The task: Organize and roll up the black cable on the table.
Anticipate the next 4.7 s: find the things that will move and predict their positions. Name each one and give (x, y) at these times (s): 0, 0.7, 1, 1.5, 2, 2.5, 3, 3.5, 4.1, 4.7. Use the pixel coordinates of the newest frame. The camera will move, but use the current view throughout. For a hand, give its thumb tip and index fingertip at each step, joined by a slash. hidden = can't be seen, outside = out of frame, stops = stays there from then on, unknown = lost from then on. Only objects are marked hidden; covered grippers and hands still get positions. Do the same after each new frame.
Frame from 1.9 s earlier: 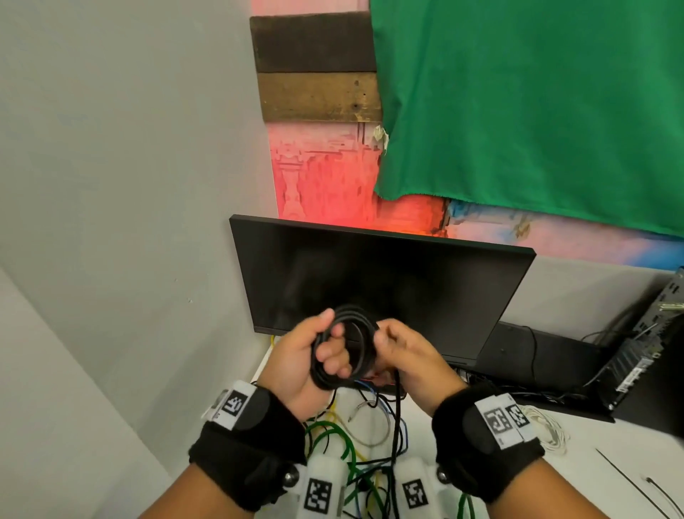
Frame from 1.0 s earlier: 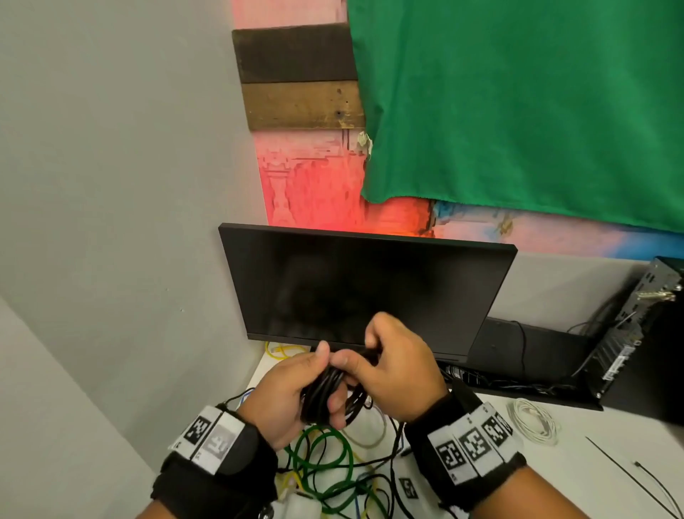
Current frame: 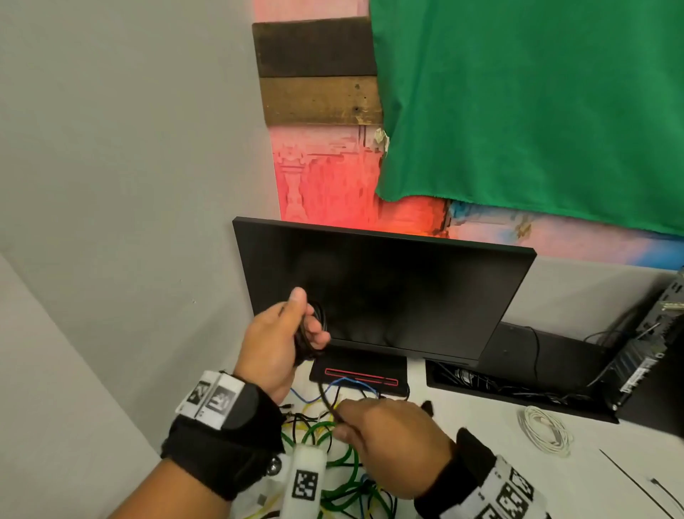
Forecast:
black cable: (310, 340) (346, 420) (357, 406) (348, 396) (339, 375) (338, 363) (351, 380) (367, 386) (366, 400) (360, 391)
left hand: (299, 292)/(312, 314) (352, 430)/(343, 434) (357, 381)/(364, 397) (344, 367)/(348, 383) (328, 342)/(337, 358) (328, 330)/(336, 348) (349, 350)/(353, 367) (356, 352)/(362, 354) (365, 340)/(362, 380) (351, 340)/(365, 381)
right hand: (329, 425)/(340, 428) (369, 391)/(371, 385) (360, 336)/(368, 343) (349, 352)/(344, 352) (348, 405)/(337, 341) (393, 338)/(386, 331) (385, 358)/(370, 334) (366, 365)/(367, 373) (365, 353)/(359, 389) (374, 342)/(361, 383)

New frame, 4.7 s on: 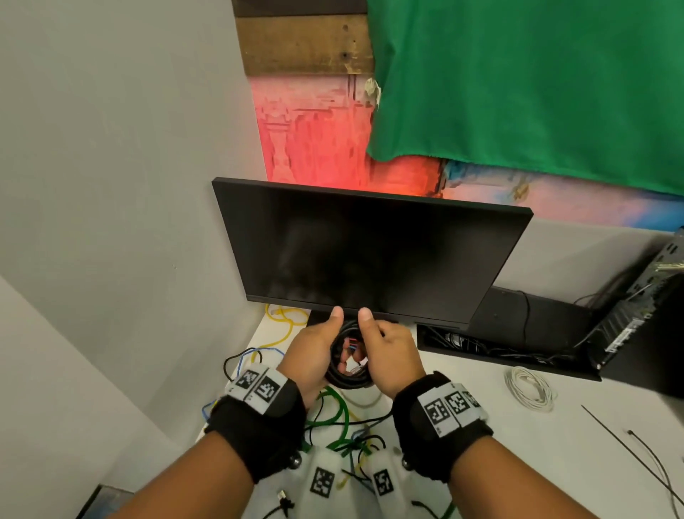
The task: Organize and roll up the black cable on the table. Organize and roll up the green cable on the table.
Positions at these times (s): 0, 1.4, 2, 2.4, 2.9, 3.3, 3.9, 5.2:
black cable: (351, 358) (356, 378) (407, 420) (488, 385) stops
green cable: (448, 512) (448, 512) (448, 512) (448, 512) (448, 512) (427, 497) (404, 351) (422, 314)
left hand: (340, 309)/(354, 349) (345, 320)/(348, 364) (381, 366)/(379, 399) (383, 461)/(378, 442) (348, 457)/(350, 430) (401, 496)/(407, 453) (344, 346)/(320, 363) (327, 349)/(334, 372)
right hand: (364, 310)/(351, 351) (362, 324)/(358, 371) (424, 408)/(420, 417) (499, 411)/(493, 405) (508, 409)/(512, 405) (436, 485)/(432, 491) (470, 365)/(475, 374) (497, 289)/(507, 292)

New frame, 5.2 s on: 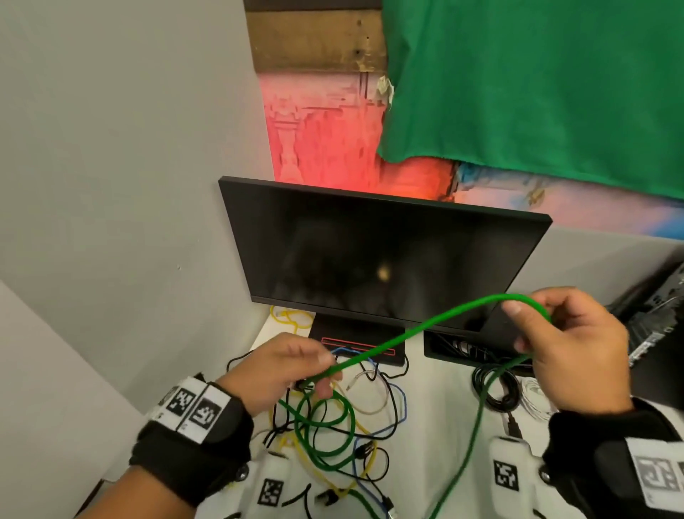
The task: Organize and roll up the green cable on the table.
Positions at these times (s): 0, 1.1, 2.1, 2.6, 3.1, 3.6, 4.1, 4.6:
green cable: (433, 322) (367, 362) (338, 382) (344, 385) (304, 340) (324, 359) (339, 375) (342, 327)
left hand: (332, 355)/(338, 379) (340, 339)/(361, 349) (339, 333)/(350, 372) (348, 352)/(336, 392) (273, 305)/(290, 322) (330, 315)/(351, 329) (340, 327)/(338, 371) (323, 294)/(325, 325)
right hand: (514, 298)/(524, 301) (379, 340)/(381, 352) (367, 337)/(369, 376) (393, 317)/(391, 344) (378, 405)/(379, 402) (309, 453)/(339, 452) (351, 338)/(346, 362) (348, 346)/(355, 344)

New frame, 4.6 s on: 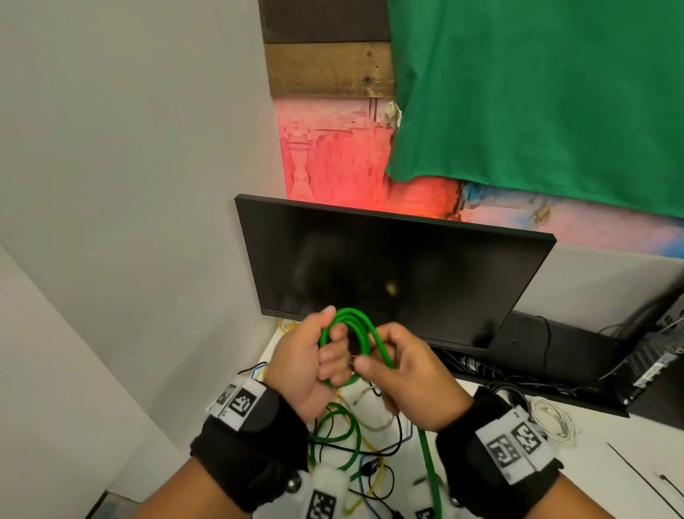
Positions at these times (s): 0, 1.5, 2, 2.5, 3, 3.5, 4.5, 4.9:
green cable: (351, 340) (360, 390) (323, 360) (325, 368) (344, 378) (341, 374) (309, 348) (313, 357)
left hand: (333, 307)/(335, 337) (370, 356)/(369, 390) (306, 316)/(306, 355) (310, 319)/(313, 362) (332, 332)/(332, 379) (331, 332)/(329, 377) (297, 320)/(303, 359) (300, 318)/(303, 353)
right hand: (357, 359)/(363, 357) (366, 351)/(369, 379) (392, 410)/(405, 427) (358, 387)/(354, 378) (354, 349)/(350, 350) (359, 363)/(331, 364) (339, 417)/(344, 421) (358, 434)/(348, 406)

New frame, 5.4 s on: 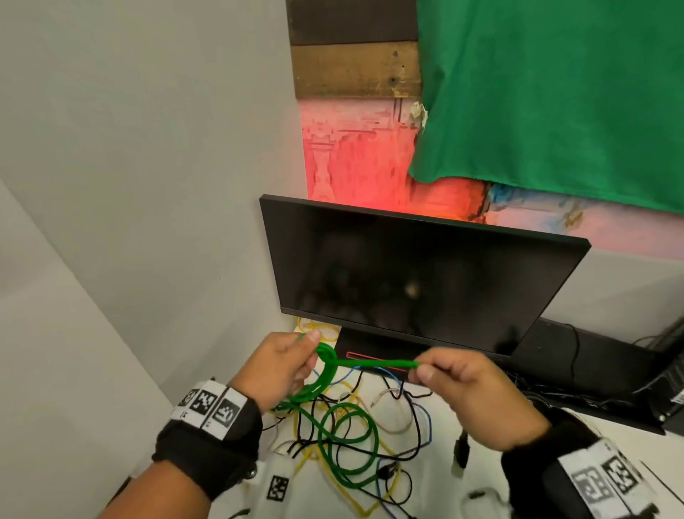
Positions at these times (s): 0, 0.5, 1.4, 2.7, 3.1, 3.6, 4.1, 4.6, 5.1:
green cable: (318, 371) (342, 366) (361, 361) (327, 343) (325, 347) (345, 361) (325, 346) (367, 383) (377, 367)
left hand: (317, 327)/(307, 368) (333, 321)/(328, 353) (347, 330)/(346, 364) (311, 313)/(314, 350) (308, 318)/(318, 346) (326, 329)/(334, 363) (297, 320)/(315, 345) (360, 400)/(365, 372) (366, 363)/(371, 338)
right hand: (418, 370)/(405, 379) (410, 375)/(401, 383) (372, 359)/(347, 364) (370, 447)/(364, 414) (341, 390)/(342, 412) (360, 404)/(358, 373) (374, 365)/(371, 365) (407, 338)/(392, 352) (413, 327)/(403, 337)

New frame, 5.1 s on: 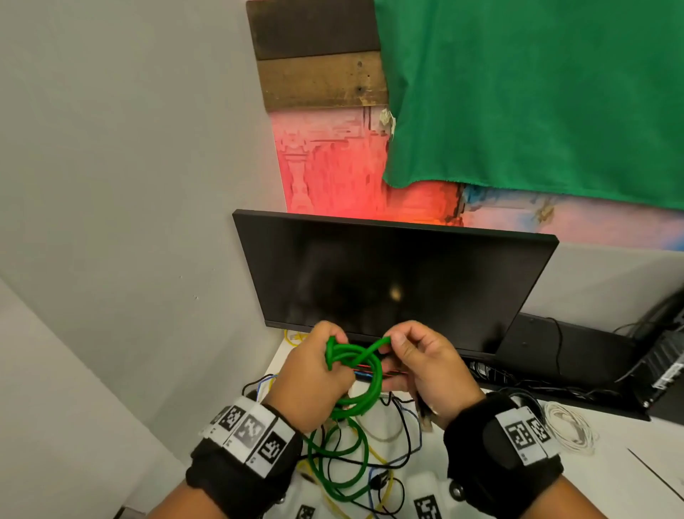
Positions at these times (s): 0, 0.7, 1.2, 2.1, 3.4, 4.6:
green cable: (356, 377) (359, 386) (355, 378) (334, 365) (327, 371) (359, 405)
left hand: (345, 372)/(349, 347) (364, 371)/(351, 361) (353, 361)/(335, 357) (340, 363)/(318, 358) (317, 344)/(305, 344) (350, 395)/(354, 374)
right hand: (390, 334)/(381, 344) (383, 346)/(375, 373) (371, 380)/(349, 372) (338, 382)/(350, 388) (354, 385)/(353, 398) (352, 417)/(346, 381)

